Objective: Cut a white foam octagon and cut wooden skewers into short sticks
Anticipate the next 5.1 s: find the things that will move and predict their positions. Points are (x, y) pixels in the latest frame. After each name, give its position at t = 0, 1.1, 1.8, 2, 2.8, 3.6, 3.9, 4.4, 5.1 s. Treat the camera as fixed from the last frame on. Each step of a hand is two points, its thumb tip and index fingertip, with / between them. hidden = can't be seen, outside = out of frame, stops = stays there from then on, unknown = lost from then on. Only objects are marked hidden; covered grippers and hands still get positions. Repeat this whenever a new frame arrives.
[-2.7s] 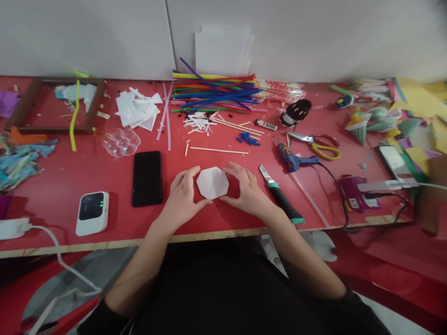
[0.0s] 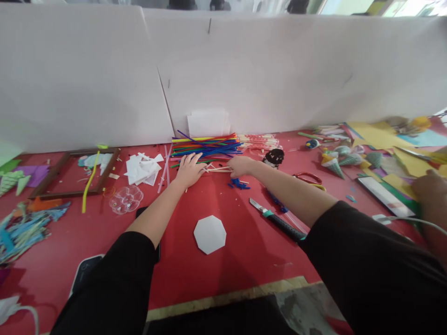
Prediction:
wooden skewer: hidden (201, 174) (192, 184) (191, 185) (181, 184) (183, 186) (182, 185) (162, 191) (185, 189)
wooden skewer: (220, 169) (206, 161) (208, 179) (200, 184) (222, 176) (218, 172) (203, 177) (212, 172) (211, 181)
wooden skewer: hidden hidden hidden hidden (179, 186) (182, 187) (181, 186) (190, 186) (211, 181)
left hand: (204, 170)/(206, 166) (204, 165)/(209, 161) (203, 187)/(209, 184) (200, 186)/(208, 182) (186, 180)/(191, 178) (189, 180)/(191, 179) (189, 180)/(191, 179) (160, 182)/(164, 183) (185, 178)/(188, 176)
right hand: (234, 176)/(232, 172) (199, 175)/(198, 172) (200, 195)/(195, 195) (199, 195)/(197, 195) (205, 186)/(206, 191) (206, 184)/(208, 182) (204, 188)/(208, 192) (215, 183)/(220, 189) (209, 181)/(209, 182)

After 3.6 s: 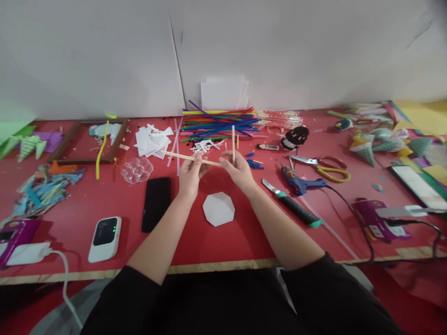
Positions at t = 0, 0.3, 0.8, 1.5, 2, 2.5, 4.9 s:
yellow and red handled scissors: (322, 166) (322, 166) (322, 166) (322, 166) (322, 166) (322, 166) (270, 208)
wooden skewer: (194, 159) (193, 159) (173, 163) (197, 162) (204, 161) (206, 163) (181, 191)
wooden skewer: (233, 146) (216, 151) (226, 147) (225, 155) (218, 159) (213, 165) (214, 169)
wooden skewer: (194, 159) (193, 159) (202, 161) (225, 155) (218, 160) (212, 166) (207, 173)
left hand: (201, 154)/(202, 155) (201, 154)/(202, 155) (171, 154)/(175, 156) (196, 151)/(200, 150) (207, 156)/(210, 153) (207, 159)/(208, 153) (186, 193)/(176, 194)
right hand: (219, 160)/(220, 158) (216, 164)/(219, 169) (228, 160)/(232, 167) (223, 156)/(222, 158) (217, 163)/(216, 160) (213, 169)/(211, 165) (262, 217)/(264, 213)

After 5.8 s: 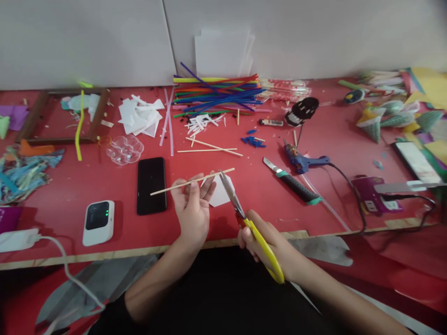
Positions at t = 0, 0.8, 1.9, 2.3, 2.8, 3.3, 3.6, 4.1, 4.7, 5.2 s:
white foam octagon: (219, 190) (219, 190) (215, 159) (212, 159) stops
yellow and red handled scissors: (247, 223) (240, 221) (253, 206) (259, 227) (253, 228) (252, 228) (253, 225) (251, 220) (247, 212) (245, 210)
wooden skewer: (193, 181) (192, 182) (205, 166) (202, 194) (213, 190) (219, 190) (225, 190) (221, 189) (216, 184) (214, 187)
left hand: (198, 182)/(187, 183) (197, 180)/(188, 184) (222, 176)/(214, 147) (196, 167)/(203, 173) (215, 192)/(217, 196) (215, 195)/(217, 197) (218, 197)/(219, 199) (214, 195)/(217, 196) (211, 191)/(212, 193) (209, 192)/(213, 196)
right hand: (240, 228)/(249, 235) (231, 225)/(245, 230) (245, 209)/(250, 220) (247, 231)/(261, 235) (240, 232)/(256, 238) (242, 230)/(259, 243) (253, 236)/(260, 241) (253, 229)/(257, 237) (251, 218)/(252, 225) (245, 212)/(252, 219)

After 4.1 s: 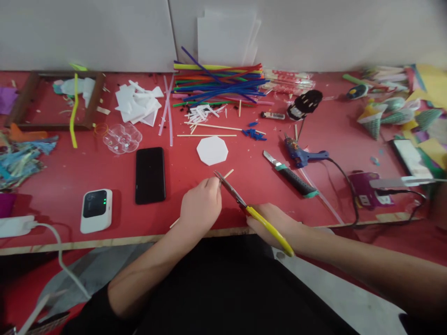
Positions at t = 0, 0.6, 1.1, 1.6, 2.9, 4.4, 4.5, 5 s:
yellow and red handled scissors: (250, 210) (247, 202) (244, 201) (251, 202) (257, 200) (256, 192) (255, 192) (266, 203)
wooden skewer: (221, 181) (216, 175) (213, 178) (216, 184) (218, 180) (218, 172) (218, 172) (222, 195)
left hand: (214, 187)/(216, 188) (211, 182)/(211, 184) (209, 183)/(212, 187) (216, 187)/(216, 197) (214, 190)/(216, 201) (216, 179)/(216, 193) (217, 179)/(217, 192) (225, 202)/(211, 215)
right hand: (251, 220)/(254, 227) (249, 209)/(250, 216) (243, 203)/(250, 210) (254, 202)/(255, 203) (259, 200)/(264, 198) (258, 196)/(265, 197) (259, 197)/(265, 198) (274, 204)/(272, 203)

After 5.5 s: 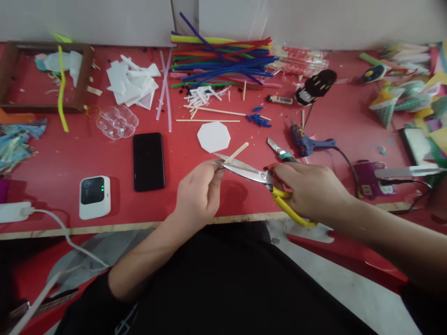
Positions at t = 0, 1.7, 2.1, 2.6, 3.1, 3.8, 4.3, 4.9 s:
yellow and red handled scissors: (270, 181) (249, 183) (237, 182) stops
wooden skewer: (225, 163) (216, 172) (173, 186) (177, 186) (178, 184) (178, 184) stops
left hand: (220, 172)/(225, 175) (218, 174)/(215, 177) (219, 179)/(223, 178) (215, 178)/(221, 179) (215, 180)/(221, 180) (216, 181)/(222, 182) (215, 180)/(220, 181) (218, 178)/(223, 182)
right hand: (273, 188)/(277, 187) (261, 185)/(257, 181) (243, 176)/(240, 182) (245, 175)/(237, 181) (244, 179)/(236, 182) (243, 181)/(235, 182) (243, 176)/(236, 183) (246, 174)/(240, 181)

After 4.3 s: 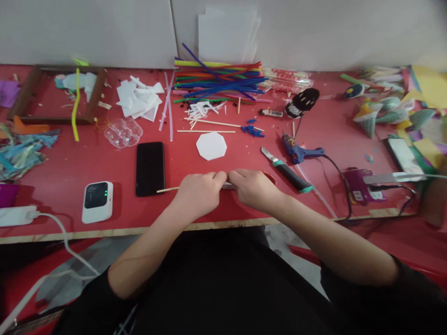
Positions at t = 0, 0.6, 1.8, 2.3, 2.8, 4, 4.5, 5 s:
wooden skewer: (175, 189) (174, 189) (211, 196) (219, 194) (212, 204) (194, 164) stops
left hand: (212, 185)/(216, 186) (215, 183)/(219, 187) (223, 169)/(221, 166) (226, 172)/(215, 171) (221, 174)/(214, 164) (189, 138)/(185, 134) (189, 141)/(189, 135) (190, 142)/(190, 136)
right hand: (238, 182)/(232, 188) (241, 179)/(236, 186) (225, 166)/(223, 158) (222, 170)/(220, 165) (228, 170)/(214, 167) (228, 152)/(226, 129) (227, 152)/(223, 146) (228, 151)/(224, 151)

